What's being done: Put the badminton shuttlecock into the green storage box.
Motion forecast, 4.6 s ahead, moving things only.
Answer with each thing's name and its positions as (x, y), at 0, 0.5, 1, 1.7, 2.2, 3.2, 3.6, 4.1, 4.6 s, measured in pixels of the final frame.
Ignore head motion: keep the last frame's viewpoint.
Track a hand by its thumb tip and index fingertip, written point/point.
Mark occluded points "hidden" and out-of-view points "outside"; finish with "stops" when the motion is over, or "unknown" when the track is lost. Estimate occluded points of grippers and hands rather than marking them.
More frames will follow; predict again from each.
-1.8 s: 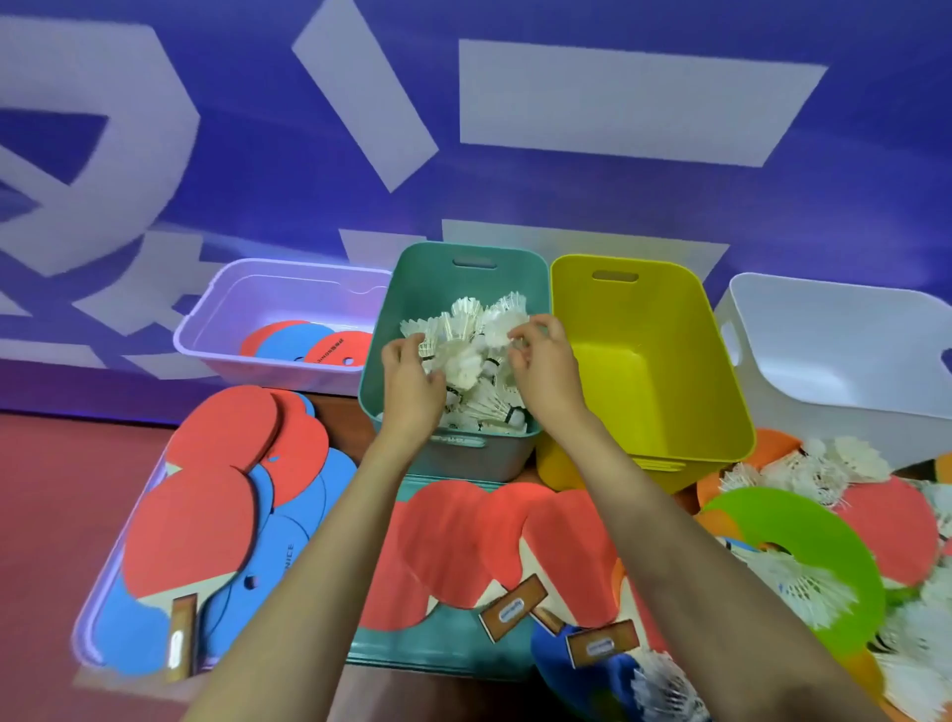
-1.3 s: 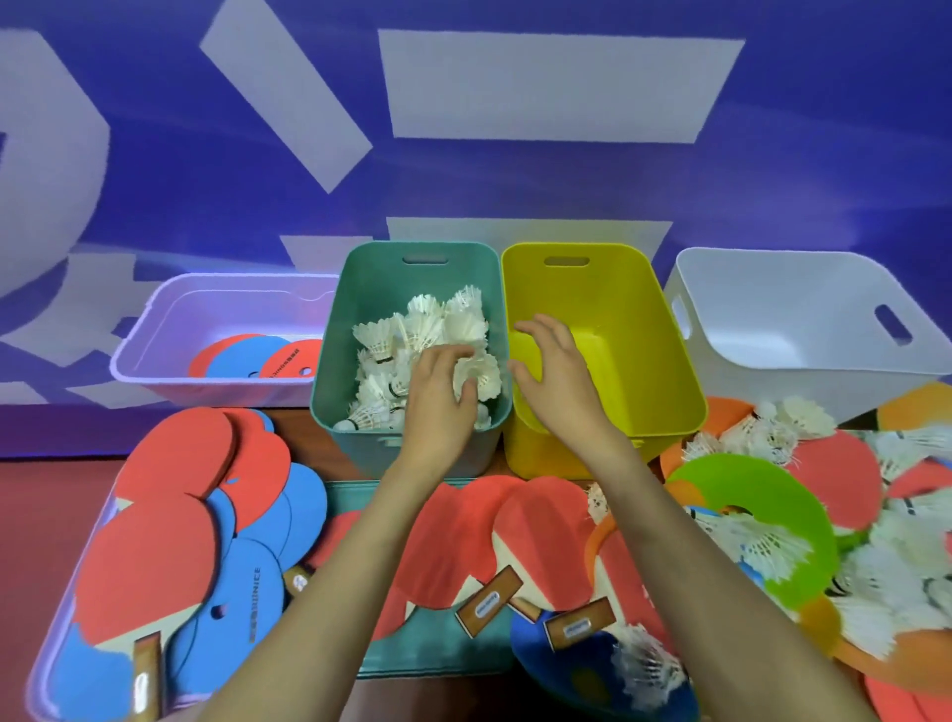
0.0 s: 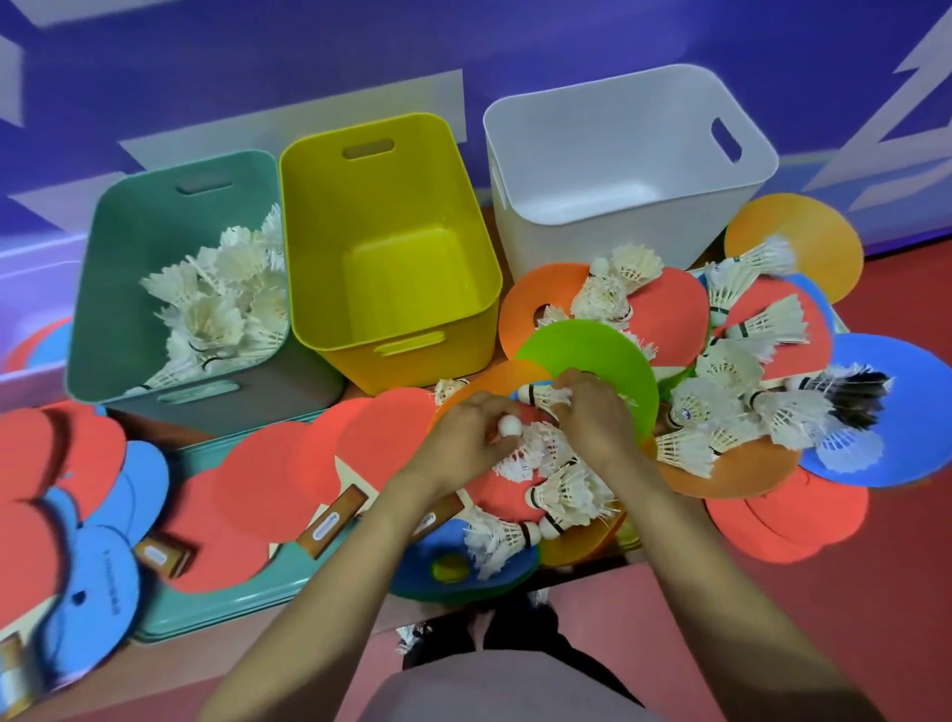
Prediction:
white shuttlecock: (521, 447) (435, 363) (99, 296) (66, 268) hidden hidden hidden hidden hidden
white shuttlecock: (547, 396) (518, 301) (295, 243) (216, 231) hidden hidden hidden hidden hidden
white shuttlecock: (498, 539) (498, 539) (498, 539) (498, 539) (498, 539) (498, 539) (500, 548) (508, 425) (522, 422)
white shuttlecock: (550, 447) (550, 447) (550, 447) (550, 447) (550, 447) (550, 447) (548, 445) (561, 457) (591, 449)
left hand: (520, 436)/(521, 415) (425, 344)/(412, 340) (145, 320)/(123, 319) (153, 287)/(115, 258) (257, 309)/(254, 275) (506, 530)/(486, 475) (528, 529)/(504, 516) (542, 474)/(533, 442) (583, 496)/(550, 445)
right hand: (554, 399)/(555, 380) (534, 324)/(524, 309) (288, 255)/(280, 245) (190, 262)/(165, 211) (316, 287)/(307, 239) (549, 491)/(560, 458) (551, 455)/(567, 436) (580, 465)/(576, 446) (612, 427)/(601, 415)

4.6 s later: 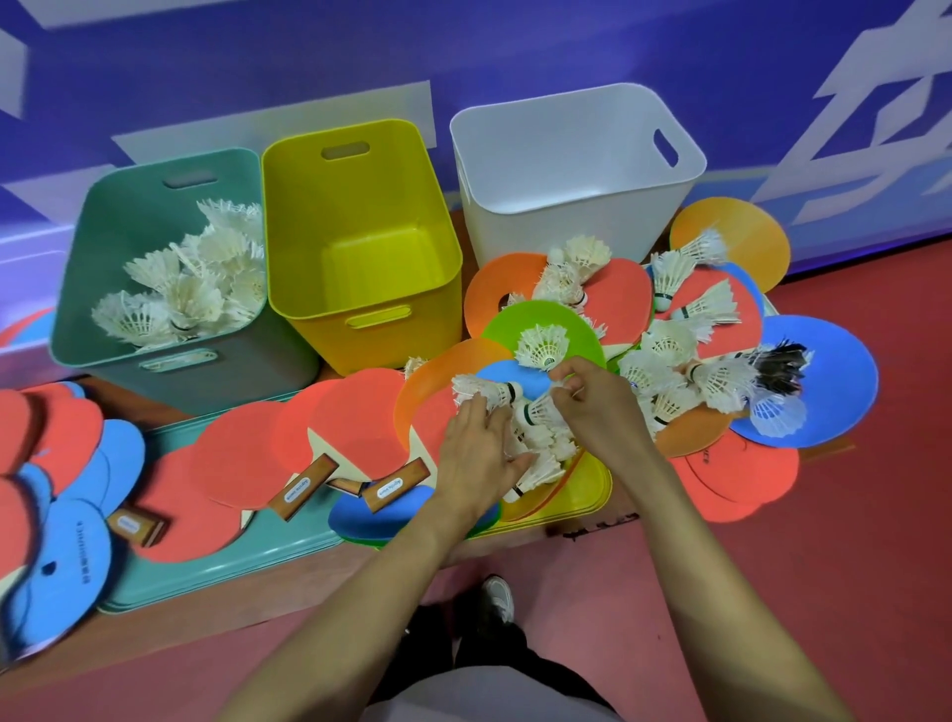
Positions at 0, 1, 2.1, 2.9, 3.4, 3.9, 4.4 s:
white shuttlecock: (483, 392) (56, 235) (83, 251) hidden hidden hidden hidden
white shuttlecock: (543, 408) (212, 188) (149, 210) hidden hidden hidden hidden
white shuttlecock: (521, 438) (126, 236) (117, 232) hidden hidden hidden hidden
white shuttlecock: hidden hidden hidden (492, 401) (519, 398) (438, 371) (182, 310)
white shuttlecock: (541, 347) (541, 347) (541, 347) (541, 347) (541, 347) (499, 343) (281, 292)
left hand: (537, 453)/(508, 410) (147, 259)/(122, 248) (109, 262)/(90, 236) (464, 405)/(464, 371) (515, 415)/(510, 383) (443, 390)/(441, 388) (205, 336)/(204, 339)
right hand: (559, 385)/(550, 376) (234, 184)/(222, 179) (151, 213)/(146, 158) (510, 380)/(519, 351) (543, 390)/(546, 355) (511, 368)/(511, 366) (302, 320)/(301, 314)

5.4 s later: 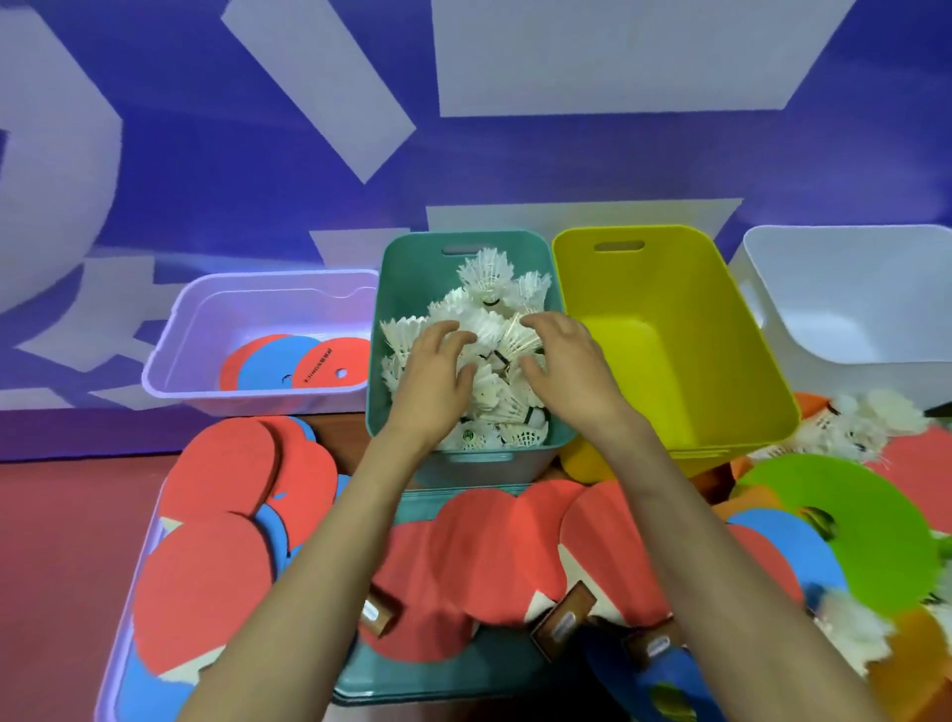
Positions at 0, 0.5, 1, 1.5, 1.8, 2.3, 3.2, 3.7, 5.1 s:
white shuttlecock: (854, 633) (854, 633) (854, 633) (859, 653) (842, 610) (770, 525) (464, 358) (450, 305) (576, 340)
white shuttlecock: (828, 623) (828, 623) (825, 611) (828, 589) (847, 548) (832, 456) (506, 336) (524, 343) hidden
left hand: (466, 363)/(468, 336) (752, 553)/(739, 527) (859, 694)/(833, 613) (857, 688)/(809, 596) (834, 618)/(786, 562) (746, 533)/(712, 478) (482, 368)/(459, 329) (470, 309)/(426, 300) (922, 578)/(908, 547)
right hand: (523, 352)/(523, 311) (773, 501)/(754, 468) (867, 631)/(850, 585) (870, 596)/(855, 572) (901, 550)/(892, 527) (906, 474)/(904, 428) (519, 340)/(528, 310) (532, 336)/(530, 320) outside

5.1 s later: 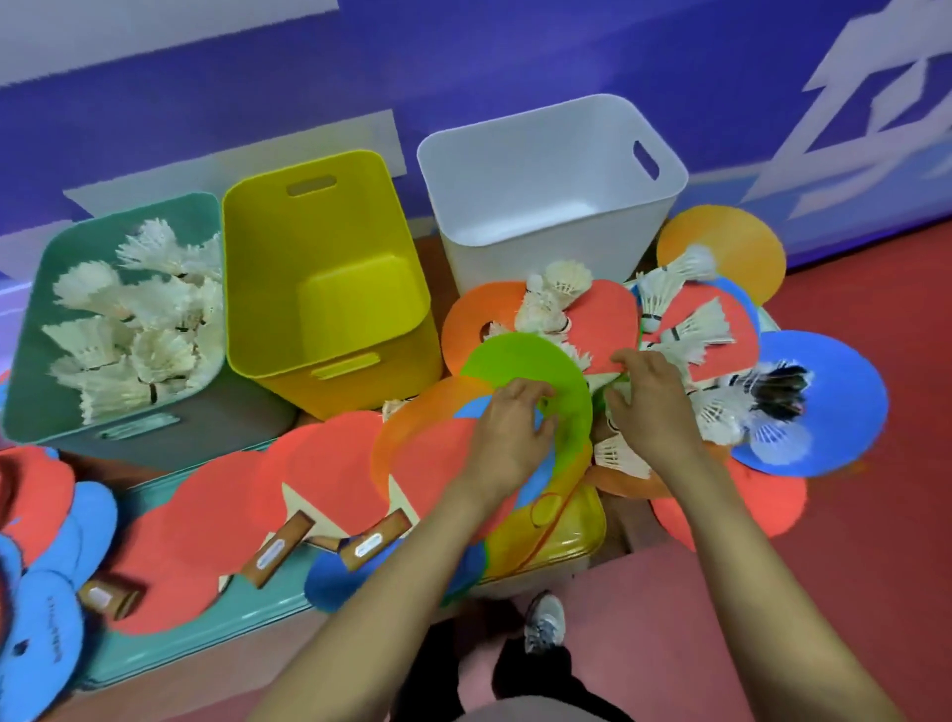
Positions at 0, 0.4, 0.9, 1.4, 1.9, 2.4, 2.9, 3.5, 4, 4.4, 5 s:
white shuttlecock: hidden (630, 397) (629, 374) (397, 358) (50, 332) (56, 335) (118, 372) stops
white shuttlecock: hidden (658, 364) (688, 325) (448, 318) (88, 312) (35, 310) hidden hidden hidden hidden hidden
white shuttlecock: (394, 408) (394, 408) (394, 408) (394, 408) (394, 408) (394, 408) (394, 408) (394, 408) (394, 408) (388, 410) (380, 394)
left hand: (553, 416)/(550, 394) (624, 436)/(620, 413) (625, 393)/(615, 390) (407, 379)/(403, 381) (84, 352)/(91, 351) (63, 359)/(32, 318) (107, 354)/(124, 346) (320, 401)/(328, 384) (368, 410)/(385, 400) (386, 421)/(389, 419) (367, 387)/(369, 376)
right hand: (616, 395)/(615, 361) (658, 396)/(648, 359) (671, 344)/(656, 349) (482, 355)/(462, 335) (183, 322)/(165, 316) (112, 278)/(88, 245) (146, 334)/(144, 315) (374, 374)/(370, 346) (400, 393)/(404, 386) (384, 400)/(408, 394) (397, 370)/(394, 370)

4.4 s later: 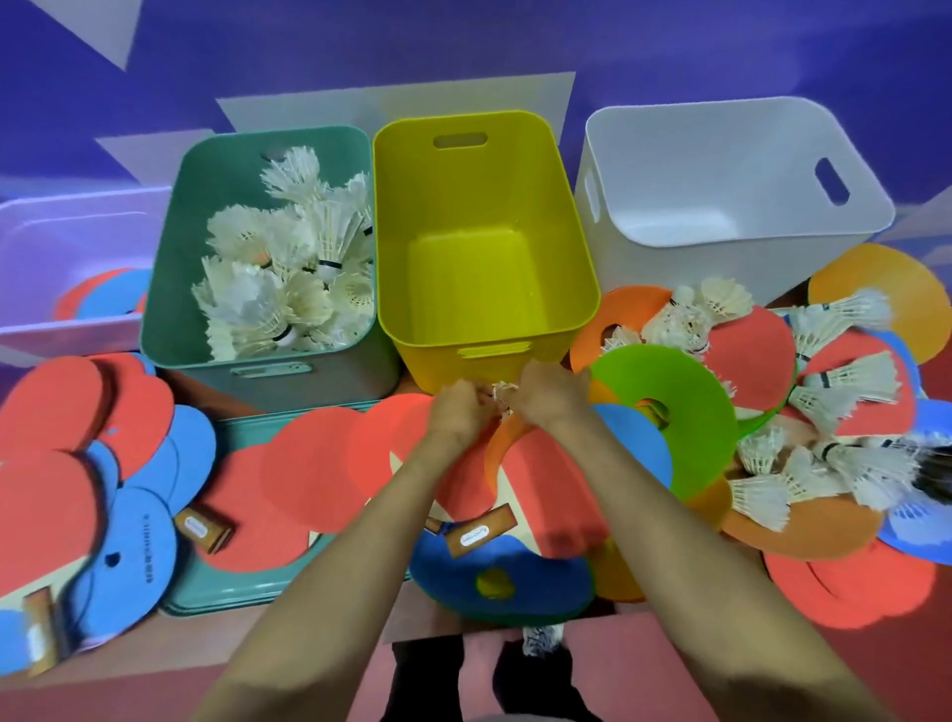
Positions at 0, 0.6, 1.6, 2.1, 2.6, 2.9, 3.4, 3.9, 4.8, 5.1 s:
white shuttlecock: (503, 397) (536, 390) (674, 356) (483, 308) (178, 226) (161, 126) (221, 200) hidden hidden hidden
white shuttlecock: (677, 327) (677, 327) (703, 318) (538, 258) (288, 205) (248, 120) (285, 180) hidden hidden hidden
white shuttlecock: (723, 299) (723, 299) (723, 299) (723, 299) (723, 299) (723, 299) (723, 299) (723, 299) (709, 325) (705, 321)
left hand: (497, 408)/(498, 406) (525, 380)/(525, 367) (655, 348)/(656, 341) (455, 313)/(453, 307) (154, 241)/(139, 224) (148, 148)/(141, 133) (217, 197)/(217, 180) (512, 315)/(517, 299) (709, 349)/(717, 334) (716, 341)/(701, 352)
right hand: (505, 388)/(525, 385) (564, 370)/(554, 367) (744, 338)/(733, 330) (574, 302)/(563, 294) (304, 229)/(294, 223) (266, 142)/(250, 134) (273, 175)/(260, 151) (596, 304)/(592, 281) (738, 408)/(731, 375) (727, 403)/(723, 394)

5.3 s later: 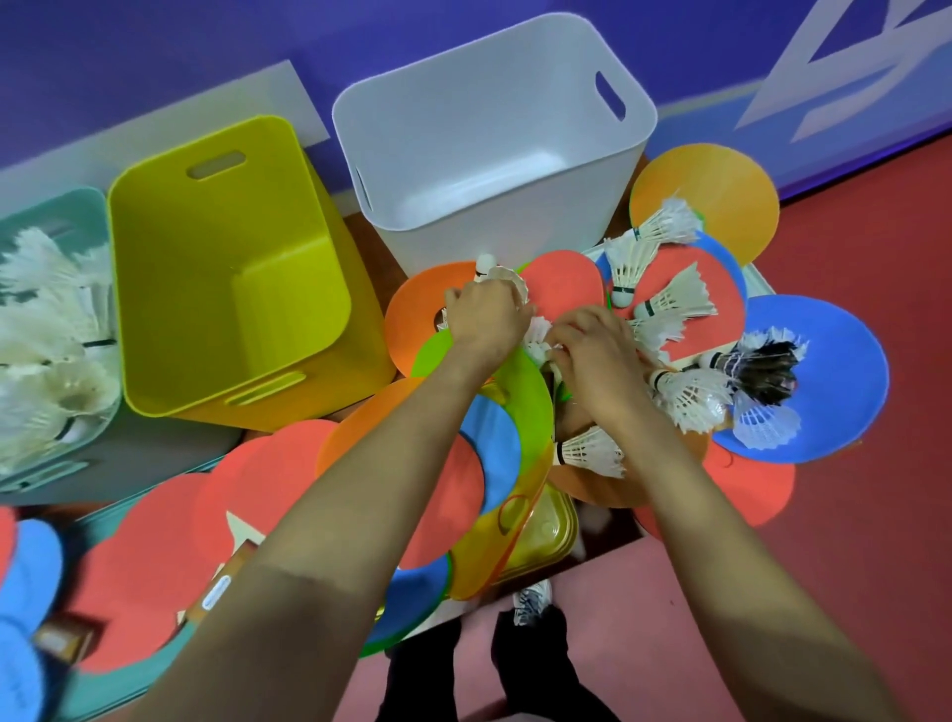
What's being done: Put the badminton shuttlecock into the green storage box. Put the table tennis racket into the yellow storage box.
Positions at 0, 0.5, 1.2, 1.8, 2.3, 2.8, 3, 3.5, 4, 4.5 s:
white shuttlecock: (506, 283) (425, 313) outside outside outside hidden hidden hidden hidden hidden
white shuttlecock: (537, 339) (499, 295) outside outside outside hidden hidden hidden hidden hidden
red table tennis racket: (446, 499) (446, 499) (446, 499) (446, 499) (446, 499) (446, 499) (446, 499) (446, 499) (432, 478) (432, 480)
left hand: (532, 296)/(514, 306) (431, 332)/(425, 342) outside outside outside/(26, 387) outside (65, 529)/(80, 507) (236, 581)/(231, 573) (246, 567)/(234, 555) (229, 583)/(228, 567)
right hand: (557, 355)/(551, 347) (529, 313)/(526, 310) outside outside outside outside (99, 479)/(83, 450) (252, 536)/(249, 492) (308, 555)/(348, 526) (287, 567)/(364, 519)

